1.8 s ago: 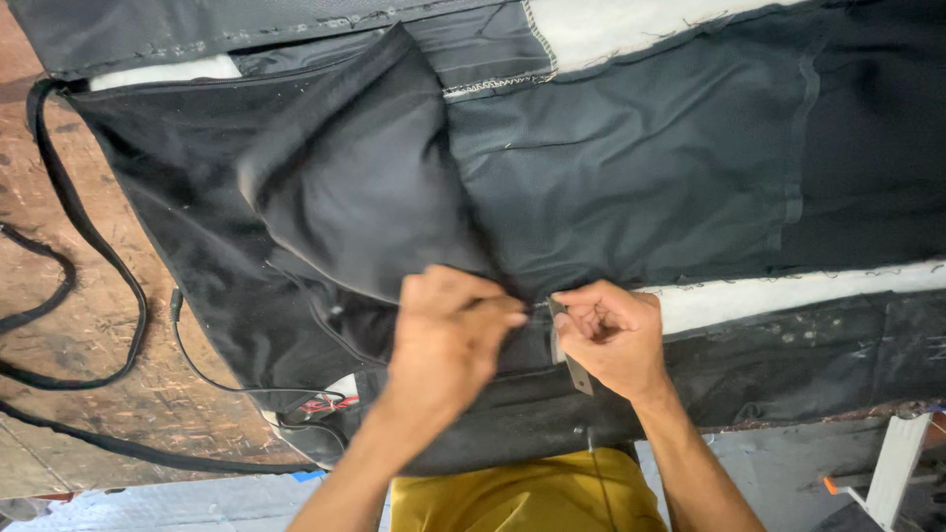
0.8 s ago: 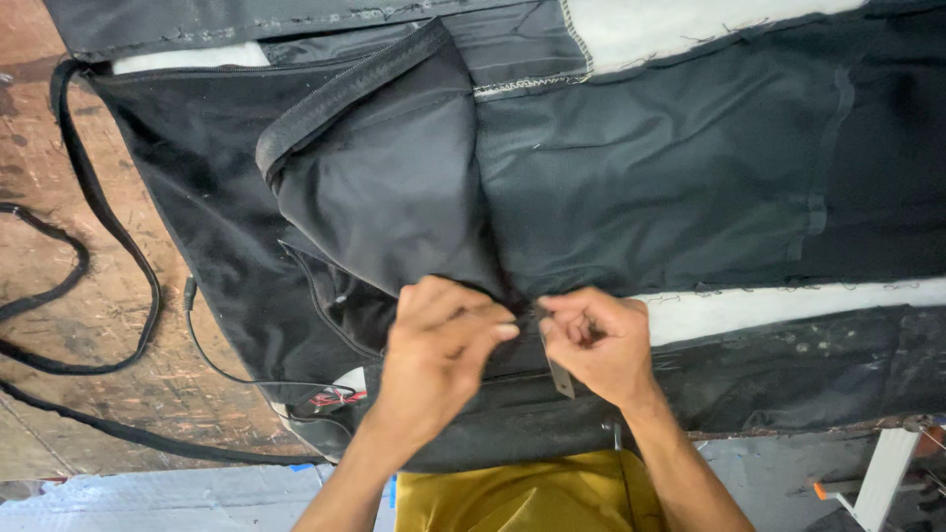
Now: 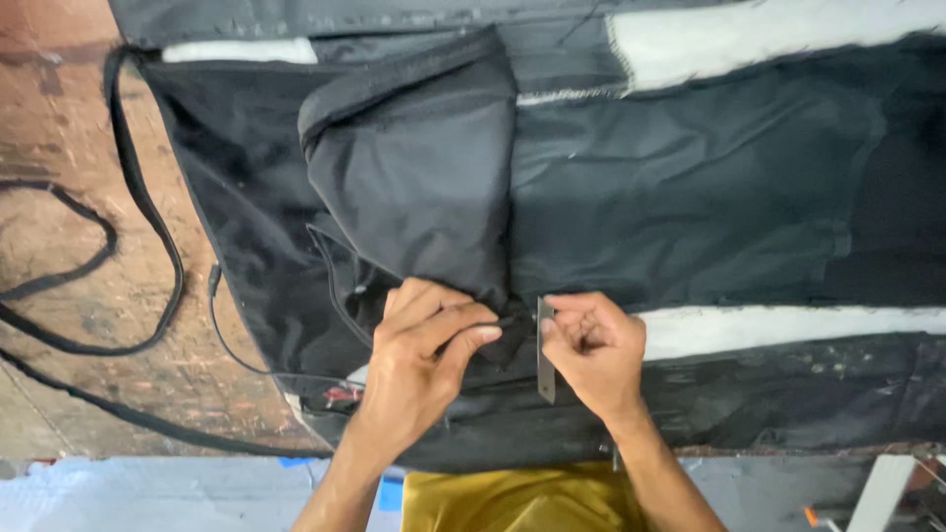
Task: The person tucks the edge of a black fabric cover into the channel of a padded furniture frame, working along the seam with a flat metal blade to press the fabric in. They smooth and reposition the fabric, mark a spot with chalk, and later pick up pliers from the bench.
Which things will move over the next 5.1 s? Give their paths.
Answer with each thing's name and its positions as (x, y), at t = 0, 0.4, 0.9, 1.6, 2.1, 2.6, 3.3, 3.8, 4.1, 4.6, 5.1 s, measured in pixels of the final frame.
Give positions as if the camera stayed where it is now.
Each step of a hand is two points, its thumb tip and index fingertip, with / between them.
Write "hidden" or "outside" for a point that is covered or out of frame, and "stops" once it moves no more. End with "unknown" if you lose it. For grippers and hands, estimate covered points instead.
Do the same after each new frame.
flat metal blade: (545, 352) (541, 356) (513, 357) (517, 355) (520, 361) (503, 363) (482, 349) (488, 359) (454, 351) (459, 354) (430, 347)
black fabric cover panel: (414, 192) (414, 193) (405, 192) (398, 197) (389, 189) (396, 195) (414, 192) (396, 192) (395, 195) (354, 204) (363, 202)
left hand: (493, 332)/(487, 316) (481, 327)/(476, 311) (431, 321)/(422, 305) (376, 306)/(367, 287) (466, 350)/(408, 301) (435, 326)/(393, 317) (424, 328)/(390, 322) (356, 321)/(304, 315) (360, 325)/(311, 322) (287, 318)/(230, 314) (305, 324)/(249, 320)
right hand: (543, 323)/(551, 303) (538, 330)/(543, 310) (519, 333)/(525, 308) (519, 328)/(524, 308) (524, 336)/(529, 315) (501, 337)/(504, 314) (486, 323)/(489, 304) (488, 333)/(493, 309) (454, 323)/(457, 304) (460, 328)/(462, 306) (431, 322)/(432, 303)

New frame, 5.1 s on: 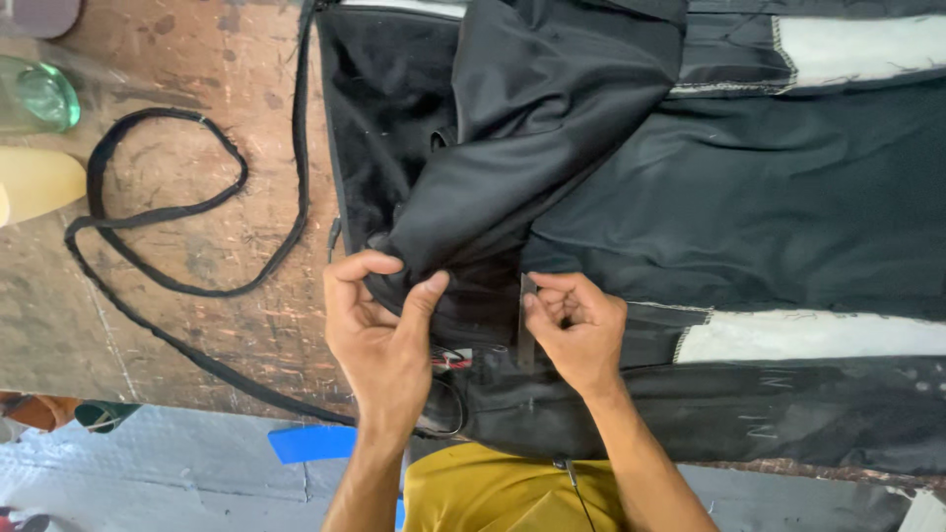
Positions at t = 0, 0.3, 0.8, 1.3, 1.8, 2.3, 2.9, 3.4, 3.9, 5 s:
flat metal blade: (526, 325) (530, 333) (522, 345) (541, 326) (508, 337) (500, 350) (481, 330) (495, 338) (465, 336) (467, 349)
black fabric cover panel: (517, 163) (507, 156) (495, 153) (521, 159) (521, 156) (518, 158) (514, 153) (505, 149) (508, 146) (479, 134)
left hand: (436, 277)/(390, 264) (405, 256)/(351, 241) (380, 238)/(320, 222) (512, 311)/(425, 285) (432, 274)/(402, 236) (411, 272)/(378, 241) (400, 266)/(358, 229) (448, 279)/(416, 227) (434, 278)/(422, 242) (391, 238)/(350, 186)
right hand: (529, 301)/(534, 282) (531, 307)/(534, 287) (519, 313)/(521, 295) (551, 302)/(559, 279) (513, 309)/(519, 288) (499, 316)/(500, 297) (485, 308)/(488, 286) (499, 312)/(504, 288) (466, 308)/(470, 291) (463, 322)/(464, 301)

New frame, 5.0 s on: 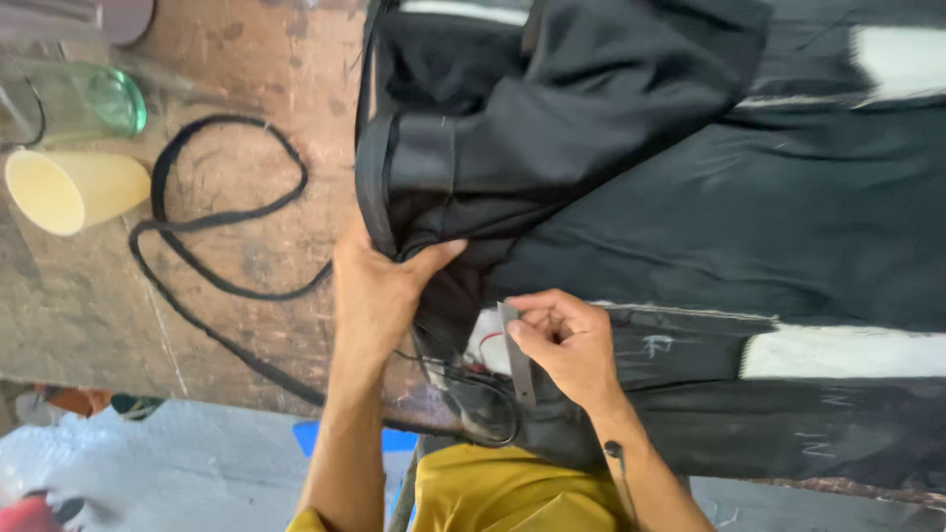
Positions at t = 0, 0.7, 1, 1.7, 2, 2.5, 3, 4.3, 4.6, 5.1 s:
flat metal blade: (517, 355) (750, 210) (725, 134) (732, 142) (689, 156) (695, 145) (663, 151) (636, 131) (660, 132) (600, 134)
black fabric cover panel: (547, 140) (518, 136) (521, 141) (484, 136) (482, 128) (545, 170) (551, 173) (448, 169) (479, 141) (421, 179)
left hand: (454, 244)/(413, 192) (749, 104)/outside (729, 92)/(721, 54) (639, 96)/(632, 67) (649, 91)/(640, 68) (588, 96)/(579, 80) (594, 96)/(584, 85) (411, 103)/(401, 82) (437, 99)/outside (567, 95)/(537, 80)
right hand: (513, 327)/(514, 306) (767, 175)/(786, 148) (728, 96)/(746, 68) (736, 104)/(752, 76) (685, 119)/(698, 94) (700, 107)/(712, 78) (661, 114)/(671, 90) (644, 92)/(655, 65) (666, 90)/(674, 63) (600, 101)/(609, 73)

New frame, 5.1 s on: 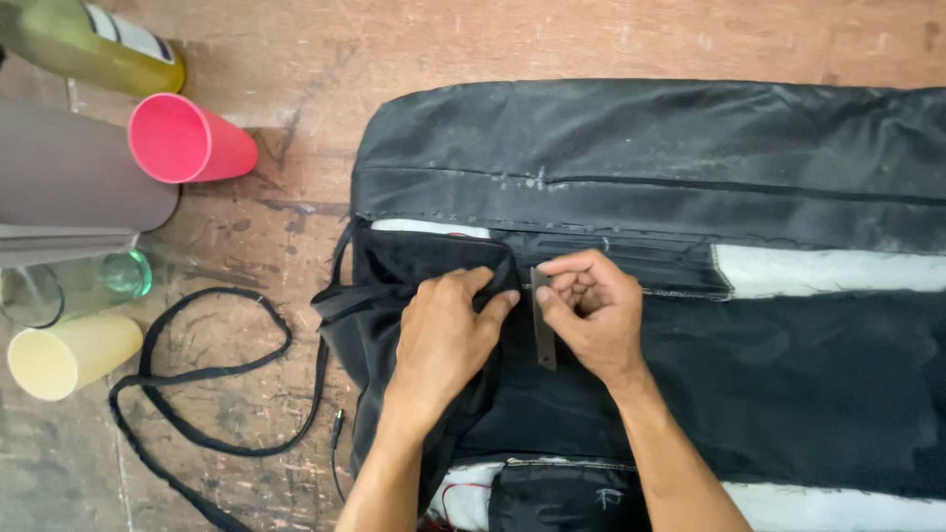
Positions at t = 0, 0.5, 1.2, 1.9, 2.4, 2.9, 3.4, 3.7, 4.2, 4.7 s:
flat metal blade: (542, 318) (536, 321) (522, 324) (506, 314) (504, 322) (483, 311) (489, 317) (496, 305) (467, 307) (469, 316)
black fabric cover panel: (392, 362) (418, 389) (414, 385) (407, 384) (388, 370) (384, 373) (371, 370) (376, 362) (353, 384) (348, 383)
left hand: (512, 297)/(489, 279) (495, 297)/(489, 282) (453, 305)/(444, 294) (444, 306)/(447, 295) (408, 301)/(418, 288) (407, 306)/(414, 300) (359, 306)/(366, 293) (354, 319)/(349, 263) (430, 289)/(425, 277) (390, 292)/(393, 279)
right hand: (542, 291)/(547, 272) (531, 292)/(533, 275) (521, 295)/(526, 273) (505, 290)/(508, 269) (502, 299)/(504, 279) (485, 283)/(490, 266) (486, 292)/(490, 271) (502, 279)/(509, 255) (469, 282)/(473, 261) (470, 295)/(470, 274)

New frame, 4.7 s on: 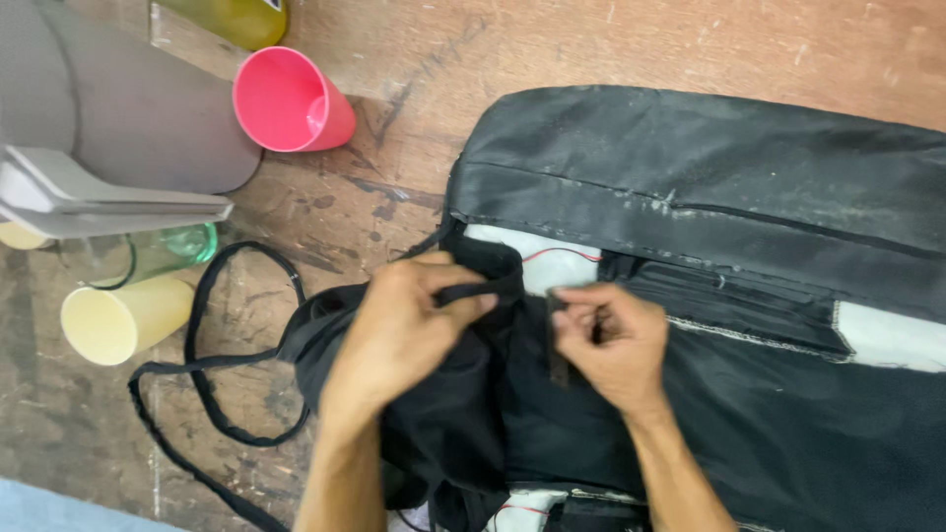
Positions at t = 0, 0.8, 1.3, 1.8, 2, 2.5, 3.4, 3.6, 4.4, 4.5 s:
flat metal blade: (557, 338) (526, 321) (527, 327) (593, 391) (632, 421) outside (688, 516) stops
black fabric cover panel: (432, 399) (419, 403) (396, 381) (383, 382) (384, 379) (348, 375) (355, 409) stops
left hand: (495, 308)/(496, 292) (491, 300)/(494, 277) (377, 295)/(384, 284) (334, 290)/(330, 275) (342, 292)/(321, 262) (491, 491)/(494, 475) outside outside outside outside
right hand: (560, 314)/(565, 293) (533, 295)/(543, 273) (533, 298)/(541, 274) (605, 362)/(613, 337) (650, 397)/(659, 371) (752, 506)/(751, 485) (697, 491)/(698, 470) (700, 493)/(701, 472) stops

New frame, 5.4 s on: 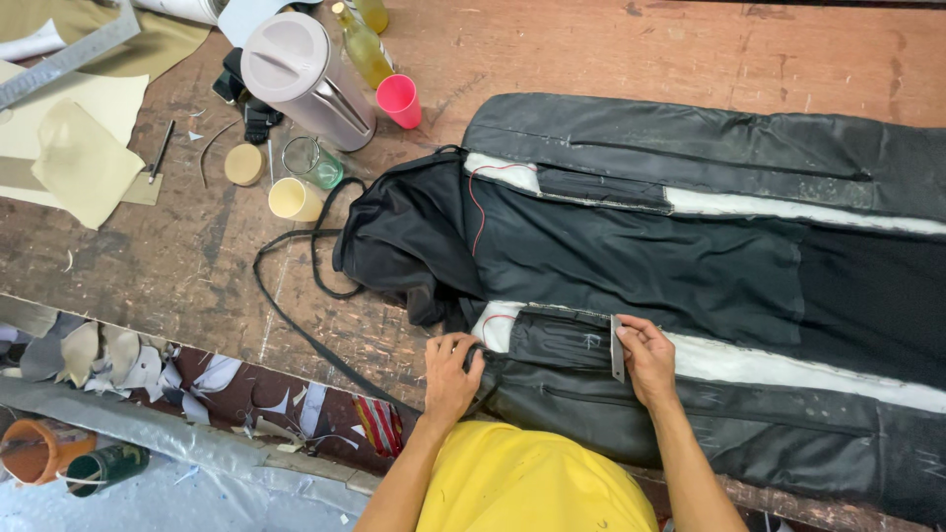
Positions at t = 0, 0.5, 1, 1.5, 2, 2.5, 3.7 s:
flat metal blade: (618, 349) (619, 349) (620, 349) (620, 345) (501, 311) (496, 316) (481, 321)
long black fabric strap: (334, 294) (335, 294) (324, 278) (257, 204) stops
left hand: (479, 355)/(478, 340) (478, 326)/(468, 308) (450, 168)/(450, 154) (357, 223)/(356, 207) (479, 301)/(482, 299) (473, 303)/(482, 299) (443, 300)/(456, 298)
right hand: (622, 328)/(618, 316) (623, 328)/(620, 315) (623, 324)/(621, 312) (625, 324)/(629, 313) (506, 299)/(506, 289) (501, 305)/(503, 296) (482, 311)/(484, 302)

